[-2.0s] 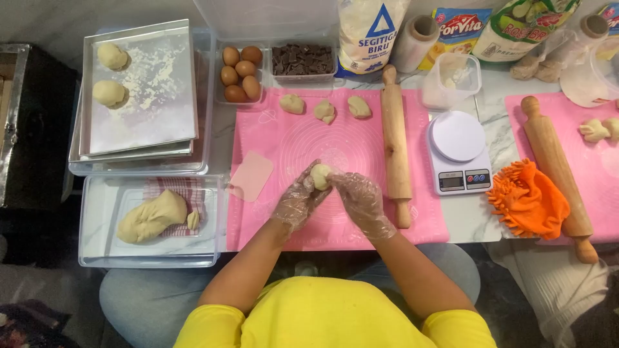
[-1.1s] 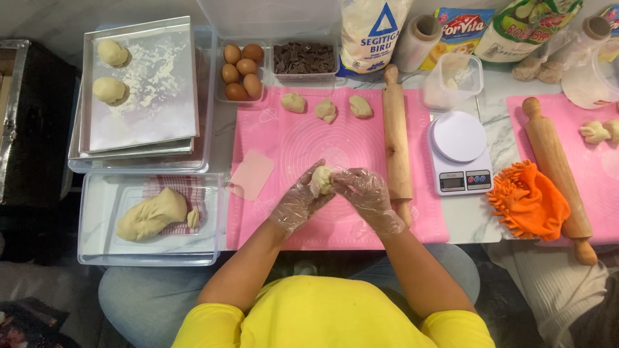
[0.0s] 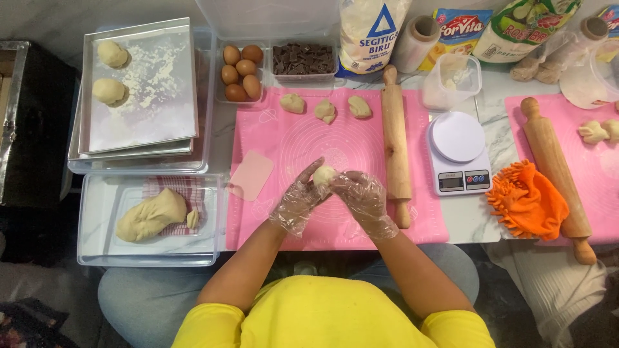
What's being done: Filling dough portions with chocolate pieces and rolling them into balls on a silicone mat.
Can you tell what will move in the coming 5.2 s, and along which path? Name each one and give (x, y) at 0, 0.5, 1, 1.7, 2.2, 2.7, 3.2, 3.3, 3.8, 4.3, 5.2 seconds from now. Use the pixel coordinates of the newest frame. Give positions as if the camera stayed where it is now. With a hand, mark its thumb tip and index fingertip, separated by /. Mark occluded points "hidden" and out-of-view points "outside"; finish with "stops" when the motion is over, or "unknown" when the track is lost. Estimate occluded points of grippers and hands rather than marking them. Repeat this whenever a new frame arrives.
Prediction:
pale dough ball: (324, 177) (325, 180) (323, 176) (332, 174) (314, 188) (315, 187) (308, 193) (307, 197) (311, 200) (329, 201) (327, 207)
left hand: (328, 188)/(320, 157) (327, 192)/(324, 162) (325, 185)/(320, 156) (337, 198)/(304, 147) (330, 210)/(317, 166) (267, 174)/(306, 154) (286, 161)/(327, 160) (286, 161)/(326, 161) (295, 163)/(331, 176) (304, 162)/(340, 177) (308, 165)/(338, 182)
right hand: (331, 188)/(335, 174) (327, 190)/(332, 169) (329, 184)/(336, 177) (344, 181)/(346, 162) (333, 189)/(326, 178) (329, 189)/(328, 171) (303, 214)/(311, 179) (303, 223)/(311, 181) (303, 220)/(309, 180) (307, 206)/(323, 178) (301, 220)/(312, 181)

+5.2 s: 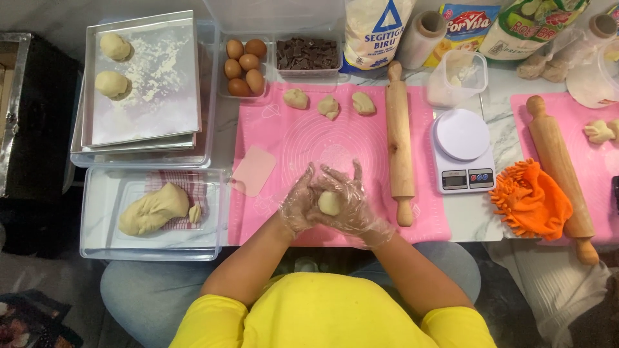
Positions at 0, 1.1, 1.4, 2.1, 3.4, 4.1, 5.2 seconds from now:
pale dough ball: (330, 203) (328, 196) (317, 197) (325, 201) (326, 202) (326, 197) (329, 180)
left hand: (311, 161)/(341, 178) (319, 165)/(338, 173) (311, 160)/(346, 176) (321, 169)/(341, 179) (318, 164)/(325, 182) (314, 167)/(340, 173) (330, 200)/(319, 153)
right hand: (303, 216)/(315, 177) (298, 220)/(311, 185) (317, 221)/(325, 178) (319, 224)/(323, 183) (310, 222)/(320, 173) (373, 190)/(349, 151) (323, 204)/(338, 159)

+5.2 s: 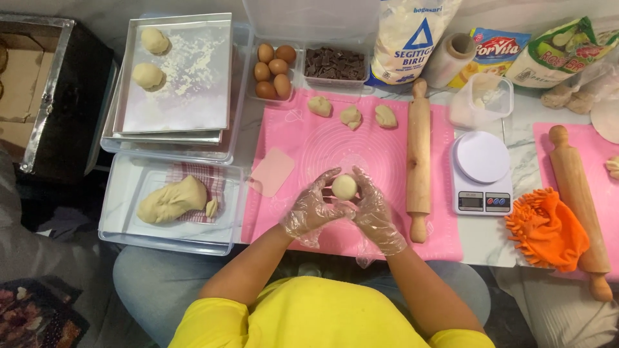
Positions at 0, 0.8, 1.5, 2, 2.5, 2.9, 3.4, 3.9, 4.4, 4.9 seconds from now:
pale dough ball: (344, 188) (180, 137) (139, 107) (141, 112) stops
left hand: (345, 207)/(338, 160) (205, 144)/(166, 123) (153, 113)/(127, 104) (152, 119)/(124, 104) (153, 120)/(127, 106) (91, 116)/(52, 104) (261, 195)/(254, 183) (261, 191)/(254, 184) (271, 190)/(266, 195) (294, 200)/(285, 202)
right hand: (337, 211)/(355, 168) (339, 212)/(366, 161) (338, 209)/(360, 164) (338, 208)/(358, 164) (338, 208)/(353, 166) (349, 193)/(357, 164) (357, 182)/(352, 174) (363, 179)/(362, 189) (360, 178)/(356, 195) (362, 177)/(357, 189)

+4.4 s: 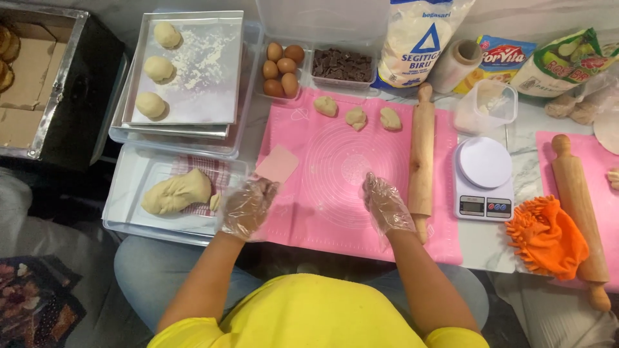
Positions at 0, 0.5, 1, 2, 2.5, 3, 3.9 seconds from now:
small dough portion: (390, 119) (390, 119) (390, 119) (392, 119) (401, 107) (393, 165) (368, 190)
left hand: (276, 185)/(270, 191) (298, 196)/(289, 198) (280, 192)/(274, 183) (389, 136)/(400, 117) (397, 120)/(401, 105) (392, 175)/(395, 147) (338, 183)/(350, 180)
right hand: (364, 178)/(359, 194) (365, 176)/(360, 189) (366, 193)/(366, 179) (363, 187)/(373, 181) (364, 189)/(367, 185) (406, 162)/(376, 158) (387, 184)/(356, 188)

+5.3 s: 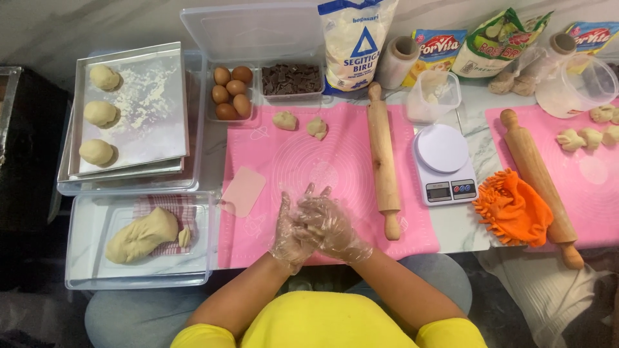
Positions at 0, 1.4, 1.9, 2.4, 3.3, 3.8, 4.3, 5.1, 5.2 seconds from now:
small dough portion: hidden hidden (313, 229) hidden hidden (307, 212) (314, 225) (313, 220) (313, 220)
left hand: (281, 191)/(305, 189) (298, 200)/(333, 197) (301, 199)/(311, 194) (298, 201)/(329, 197) (296, 197)/(313, 198) (305, 208)/(316, 197) (302, 202)/(327, 200) (311, 191)/(340, 182) (298, 196)/(327, 185)
right hand: (318, 215)/(317, 206) (318, 226)/(327, 227) (282, 227)/(283, 198) (343, 240)/(332, 230) (300, 223)/(298, 200) (320, 226)/(302, 202) (337, 222)/(343, 207) (292, 224)/(285, 194) (280, 215)/(283, 192)

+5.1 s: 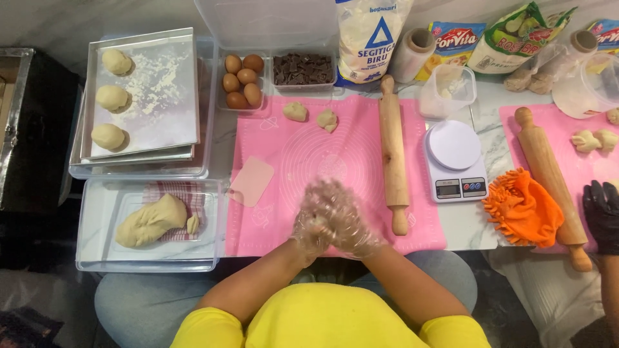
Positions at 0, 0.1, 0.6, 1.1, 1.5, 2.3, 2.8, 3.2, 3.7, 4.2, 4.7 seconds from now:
small dough portion: (322, 213) (322, 212) (322, 209) (323, 207) (324, 205) (340, 203) (327, 216) (338, 208) (327, 215) (317, 220) (324, 221)
left hand: (322, 184)/(352, 175) (309, 187)/(338, 178) (311, 188)/(328, 181) (307, 198)/(334, 191) (311, 188)/(331, 181) (300, 191)/(326, 184) (308, 189)/(329, 182) (308, 189)/(331, 181) (306, 202)/(311, 185) (308, 189)/(321, 181) (315, 191)/(334, 181)
right hand: (302, 216)/(297, 185) (289, 206)/(294, 183) (350, 204)/(332, 187) (327, 213)/(332, 208) (352, 198)/(336, 183) (342, 196)/(325, 195) (345, 214)/(324, 187) (363, 174)/(327, 191) (352, 217)/(342, 189) (351, 193)/(333, 167) (306, 236)/(302, 195)

